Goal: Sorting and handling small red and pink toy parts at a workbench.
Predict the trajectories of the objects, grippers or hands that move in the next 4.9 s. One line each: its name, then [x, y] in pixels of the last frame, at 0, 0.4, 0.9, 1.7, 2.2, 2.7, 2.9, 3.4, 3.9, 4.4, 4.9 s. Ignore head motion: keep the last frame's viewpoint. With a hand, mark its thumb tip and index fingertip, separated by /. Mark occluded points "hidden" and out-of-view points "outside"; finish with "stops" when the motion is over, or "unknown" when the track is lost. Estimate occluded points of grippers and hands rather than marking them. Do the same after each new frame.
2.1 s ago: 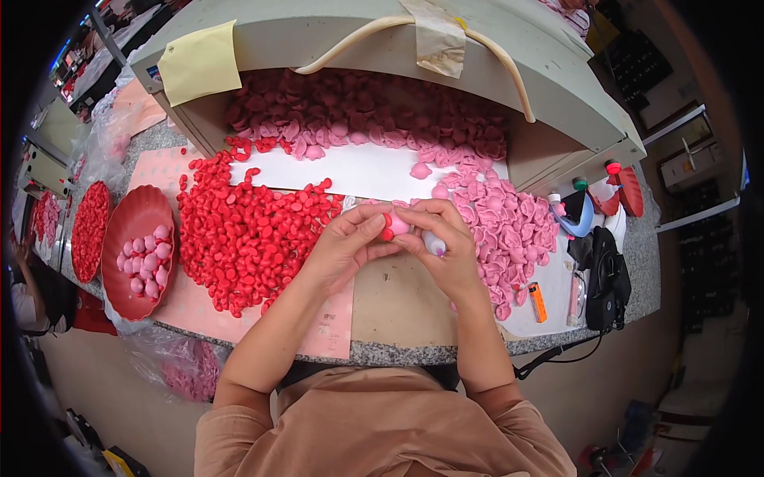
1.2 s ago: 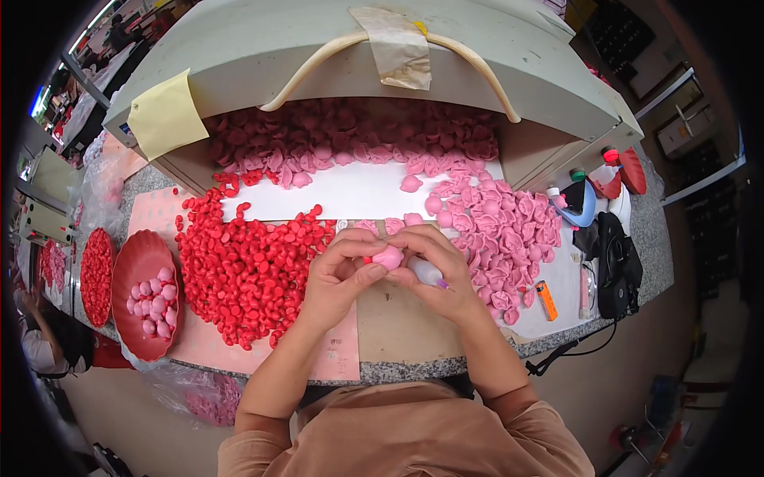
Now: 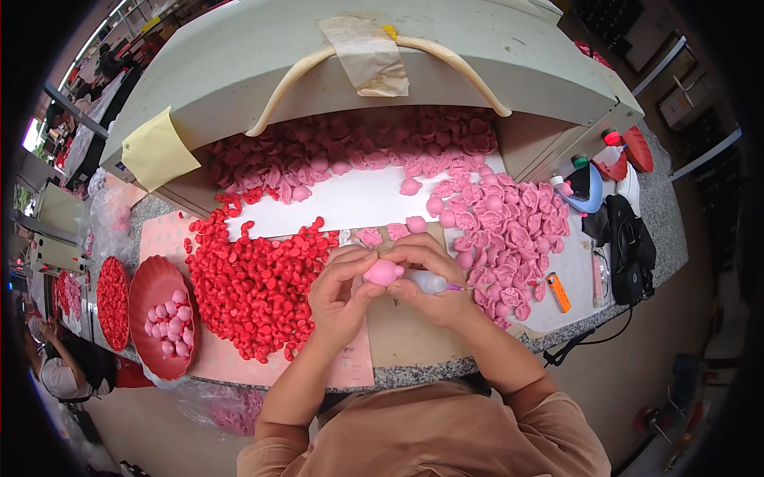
pink toy figure with red feet: [382, 273] [375, 273] [372, 273] [377, 271] [379, 265] [380, 257] [381, 256] [375, 258] [407, 255] [383, 249] [381, 262]
small glue bottle with purple nozzle: [430, 281] [434, 273] [431, 273] [427, 273] [430, 268] [426, 265] [423, 267] [420, 268] [454, 259] [434, 257] [426, 270]
left hand: [383, 288]/[372, 259] [380, 287]/[364, 252] [383, 284]/[369, 257] [384, 282]/[370, 256] [384, 281]/[371, 252] [376, 274]/[366, 243] [377, 272]/[368, 241] [371, 275]/[360, 243] [407, 280]/[403, 246] [384, 268]/[375, 235] [379, 278]/[373, 248]

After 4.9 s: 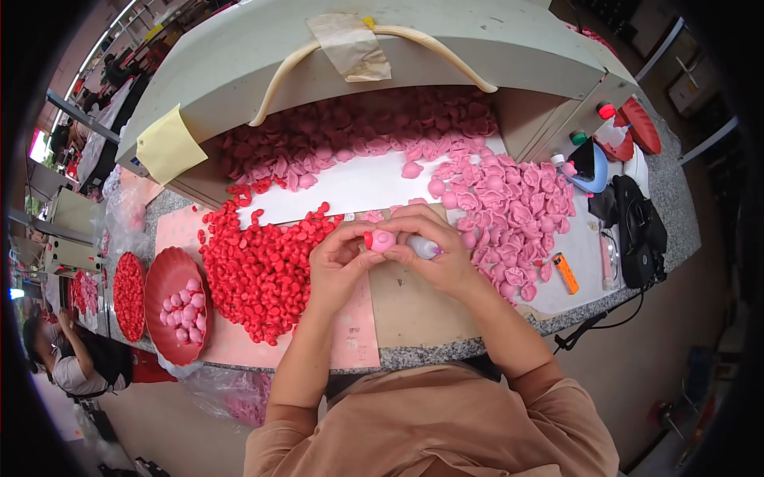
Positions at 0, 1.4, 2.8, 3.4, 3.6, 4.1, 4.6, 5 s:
small glue bottle with purple nozzle: [424, 247] [420, 230] stops
right hand: [389, 255]/[385, 232] [389, 234]/[383, 216] [390, 247]/[379, 225] [392, 248]/[378, 221] [391, 246]/[379, 220] [391, 241]/[381, 218] [391, 235]/[384, 218] [394, 237]/[383, 226]

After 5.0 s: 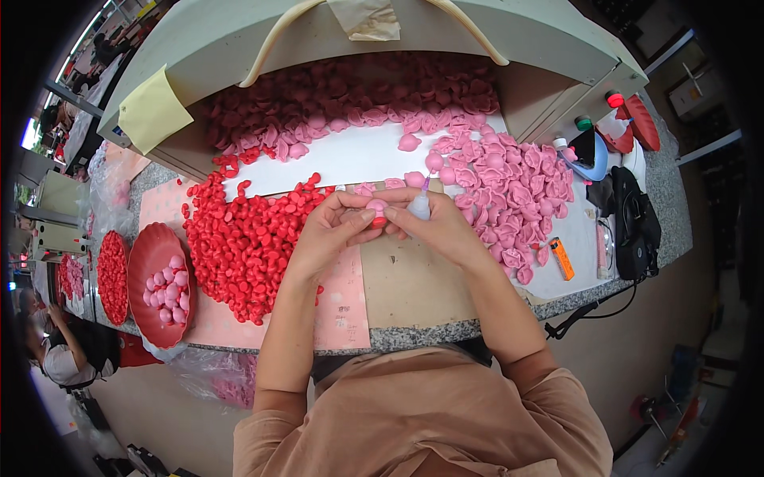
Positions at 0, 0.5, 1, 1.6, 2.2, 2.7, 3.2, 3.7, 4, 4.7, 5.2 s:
pink toy figure with red feet: [377, 211] [377, 215] [375, 213] [307, 177] [340, 188] [367, 208] [379, 210] [377, 207] [375, 209] stops
small glue bottle with purple nozzle: [419, 206] [419, 209] [417, 208] [420, 207] [438, 189] [415, 202] [424, 200] [421, 201] stops
crumpled white tissue: hidden hidden hidden [350, 207] [387, 174] [383, 187] [382, 239] stops
left hand: [365, 211]/[369, 203] [367, 215]/[370, 210] [366, 214]/[368, 207] [298, 180]/[306, 156] [348, 198]/[335, 167] [374, 220]/[368, 193] [377, 226]/[370, 188] [369, 215]/[373, 183] [367, 215]/[372, 184] stops
right hand: [389, 211]/[377, 199] [388, 218]/[376, 203] [386, 217]/[376, 203] [397, 204]/[392, 187] [406, 180]/[406, 172] [381, 202]/[380, 199] [394, 203]/[381, 201] [390, 206]/[384, 199] [388, 209]/[383, 206] stops

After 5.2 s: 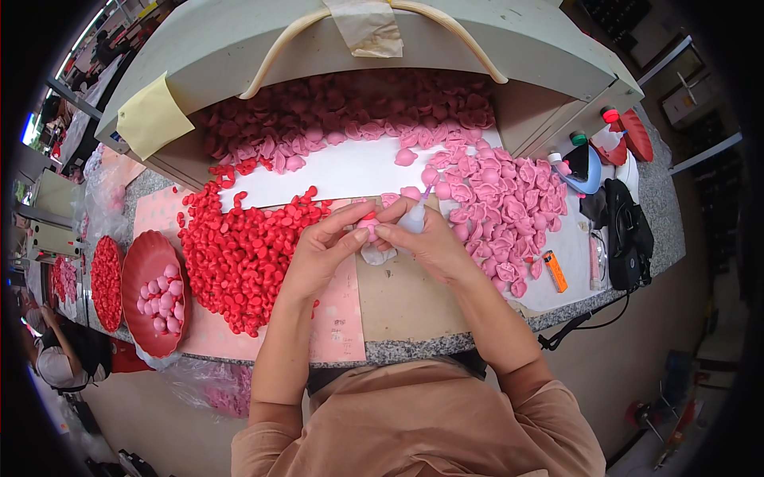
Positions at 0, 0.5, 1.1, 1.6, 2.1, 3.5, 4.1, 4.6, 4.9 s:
pink toy figure with red feet: [369, 227] [369, 227] [369, 226] [371, 228] [376, 227] [385, 226] [381, 224] [371, 226] [371, 227]
left hand: [364, 234]/[367, 203] [364, 233]/[367, 202] [364, 233]/[369, 203] [367, 236]/[372, 206] [374, 235]/[381, 206] [381, 230]/[391, 201] [379, 230]/[388, 202] [371, 233]/[377, 206] [368, 231]/[375, 205]
right hand: [383, 227]/[382, 222] [382, 228]/[381, 223] [382, 226]/[381, 223] [386, 229]/[383, 227] [389, 226]/[392, 223] [394, 224]/[402, 223] [393, 223]/[397, 221] [386, 227]/[386, 223] [386, 226]/[385, 223]

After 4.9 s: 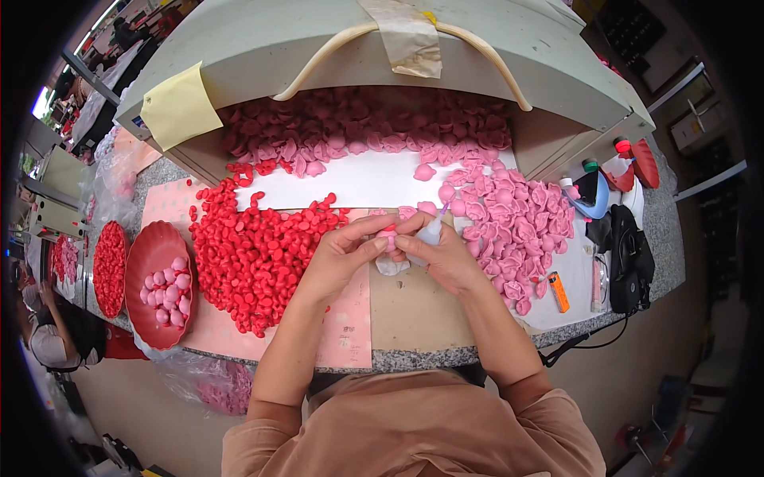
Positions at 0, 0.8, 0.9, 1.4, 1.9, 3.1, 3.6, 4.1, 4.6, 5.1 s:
pink toy figure with red feet: [387, 238] [392, 234] [390, 235] [403, 235] [389, 238] [388, 226] [386, 233] [386, 228] stops
small glue bottle with purple nozzle: [429, 234] [432, 233] [429, 234] [442, 235] [430, 233] [423, 246] [422, 251] [432, 230] stops
left hand: [384, 242]/[392, 217] [389, 239]/[400, 212] [390, 238]/[402, 212] [401, 238]/[415, 216] [386, 242]/[394, 217] [377, 231]/[383, 212] [378, 238]/[379, 219] [377, 231]/[383, 208] stops
right hand: [402, 238]/[400, 235] [404, 233]/[408, 232] [404, 233]/[409, 232] [415, 234]/[417, 232] [403, 236]/[404, 235] [393, 245]/[395, 217] stops

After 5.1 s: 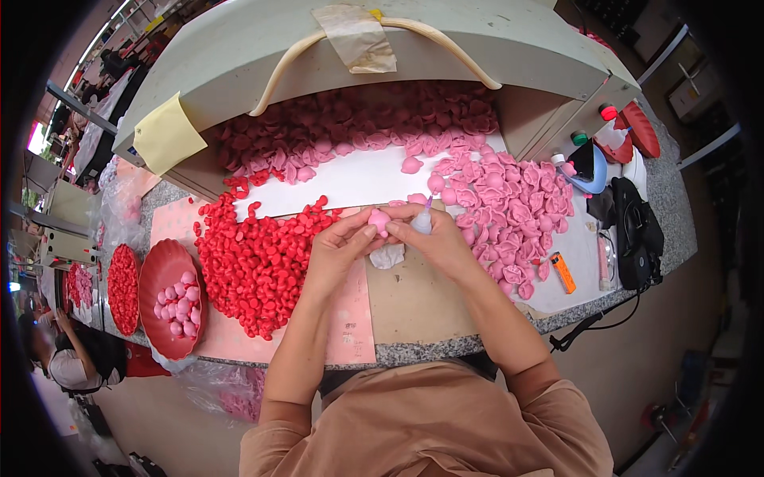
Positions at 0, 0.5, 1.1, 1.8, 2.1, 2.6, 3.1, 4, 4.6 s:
pink toy figure with red feet: [378, 221] [378, 221] [380, 221] [378, 222] [377, 222] [377, 226] [357, 225] [359, 169] [360, 138]
small glue bottle with purple nozzle: [421, 222] [421, 221] [423, 220] [421, 221] [421, 220] [416, 223] [409, 223] [438, 213] [469, 200]
left hand: [370, 229]/[373, 209] [369, 229]/[370, 208] [370, 229]/[373, 208] [371, 230]/[372, 208] [368, 226]/[369, 201] [361, 220]/[378, 213] [339, 215]/[356, 213] [307, 189]/[302, 178] [371, 149]/[360, 137]
right hand: [393, 226]/[384, 214] [392, 226]/[383, 214] [394, 223]/[385, 213] [391, 225]/[383, 216] [394, 220]/[384, 214] [392, 221]/[385, 226] [386, 222]/[381, 229] [410, 205]/[409, 203] [441, 187]/[446, 180]

